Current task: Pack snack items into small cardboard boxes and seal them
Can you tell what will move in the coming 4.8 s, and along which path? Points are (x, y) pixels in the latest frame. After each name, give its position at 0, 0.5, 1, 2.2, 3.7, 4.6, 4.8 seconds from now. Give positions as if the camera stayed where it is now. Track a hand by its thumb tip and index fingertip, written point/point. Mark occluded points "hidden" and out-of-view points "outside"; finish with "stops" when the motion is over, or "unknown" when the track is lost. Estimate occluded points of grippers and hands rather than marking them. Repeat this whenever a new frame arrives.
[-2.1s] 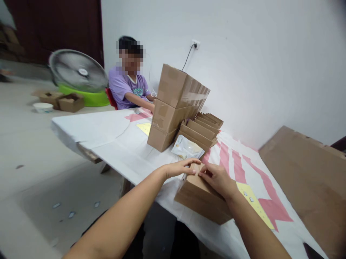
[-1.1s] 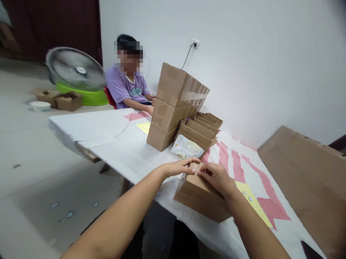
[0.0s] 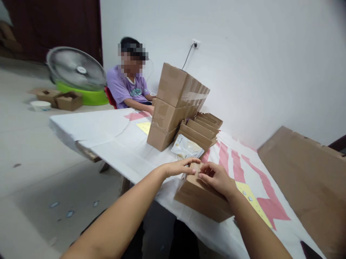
right hand: (199, 175)/(200, 173) (199, 174)/(200, 172) (200, 176)/(201, 173) (206, 166)/(205, 170) (198, 167)/(195, 163) (197, 163)/(195, 166) (198, 163)/(197, 166)

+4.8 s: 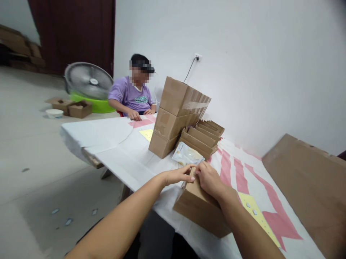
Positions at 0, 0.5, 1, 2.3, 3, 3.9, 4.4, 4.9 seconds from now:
small brown cardboard box: (201, 205) (202, 203) (208, 200) (206, 196) (207, 196) (213, 206) (223, 208) (216, 206)
left hand: (196, 181)/(200, 170) (196, 181)/(200, 169) (198, 179)/(201, 168) (197, 177)/(200, 167) (198, 178)/(201, 166) (209, 185)/(201, 187) (208, 229)/(208, 214) (195, 196)/(198, 193)
right hand: (198, 171)/(197, 174) (204, 165)/(203, 166) (237, 194)/(235, 194) outside outside (257, 211)/(250, 216) (244, 235)/(237, 219) (241, 211)/(236, 193)

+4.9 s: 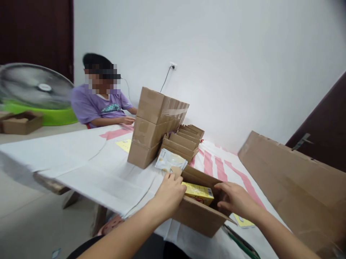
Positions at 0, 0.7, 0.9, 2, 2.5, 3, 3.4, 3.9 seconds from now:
small brown cardboard box: (200, 204) (200, 204) (201, 204) (202, 200) (202, 200) (200, 196) (172, 172) (166, 169)
yellow snack box: (198, 192) (196, 195) (197, 194) (200, 142) (251, 161) (230, 228) (187, 192) (170, 197)
left hand: (179, 198)/(182, 195) (186, 202)/(185, 199) (193, 204)/(189, 193) (191, 139)/(187, 130) (177, 169)/(178, 153) (170, 228)/(174, 178) (156, 191)/(156, 166) (152, 185)/(147, 170)
right hand: (221, 202)/(215, 188) (210, 205)/(208, 192) (213, 201)/(209, 190) (201, 144)/(200, 141) (249, 169)/(241, 161) (230, 230)/(218, 217) (187, 196)/(188, 182) (169, 203)/(181, 184)

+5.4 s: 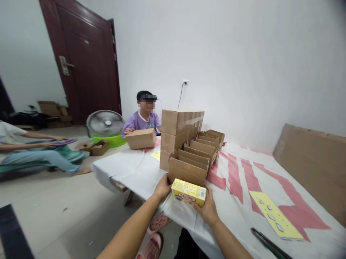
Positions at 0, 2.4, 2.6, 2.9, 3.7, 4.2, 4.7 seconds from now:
small brown cardboard box: (188, 169) (193, 161) stops
yellow snack box: (189, 194) (190, 181) (190, 181) (189, 180) (189, 179) stops
left hand: (176, 182)/(173, 176) (187, 182)/(178, 167) (187, 182)/(178, 166) (196, 194)/(199, 184) (195, 190)/(197, 180) (194, 188)/(197, 180) (193, 188)/(196, 179)

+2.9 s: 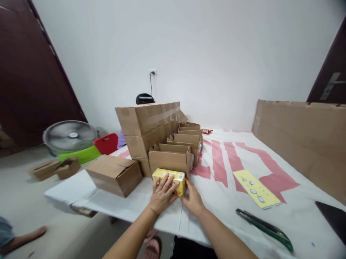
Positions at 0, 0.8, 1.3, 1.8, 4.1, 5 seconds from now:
small brown cardboard box: (170, 160) (170, 160) (170, 160) (170, 160) (170, 160) (177, 157)
yellow snack box: (169, 182) (168, 180) (168, 179) (168, 177) (167, 176) (167, 174)
open brown cardboard box: (183, 144) (183, 144) (183, 144) (187, 144) (186, 137) (186, 137)
left hand: (179, 195)/(179, 184) (177, 190)/(177, 179) (176, 189)/(176, 179) (174, 189)/(176, 179) (173, 185)/(176, 176) (170, 184)/(174, 174)
right hand: (182, 197)/(184, 179) (184, 196)/(185, 182) (193, 167)/(198, 159) (194, 156)/(197, 144) (191, 154)/(190, 155) (187, 167)/(196, 149)

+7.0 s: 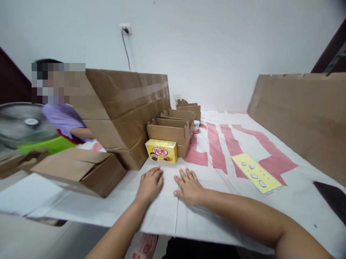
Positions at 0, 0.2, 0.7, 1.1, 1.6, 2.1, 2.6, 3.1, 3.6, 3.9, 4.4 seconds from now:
small taped cardboard box: (81, 171) (81, 171) (81, 171) (103, 181) (136, 196) (182, 207) (189, 210) (191, 210) (192, 212) (191, 216) (191, 213)
green utility knife: hidden (270, 217) (270, 217) (270, 217) (270, 217) (270, 217) (268, 214) (206, 163) (181, 157) (169, 154) (182, 156)
left hand: (161, 177)/(163, 172) (161, 178)/(164, 174) (88, 156)/(88, 154) unknown
right hand: (173, 193)/(174, 176) (173, 195)/(174, 178) (174, 195)/(175, 178) (174, 195)/(176, 178) (176, 193)/(177, 178) outside/(209, 237) (253, 208)/(242, 197) (184, 176)/(177, 169) (161, 183)/(162, 180) (156, 188)/(160, 183) (174, 189)/(176, 186)

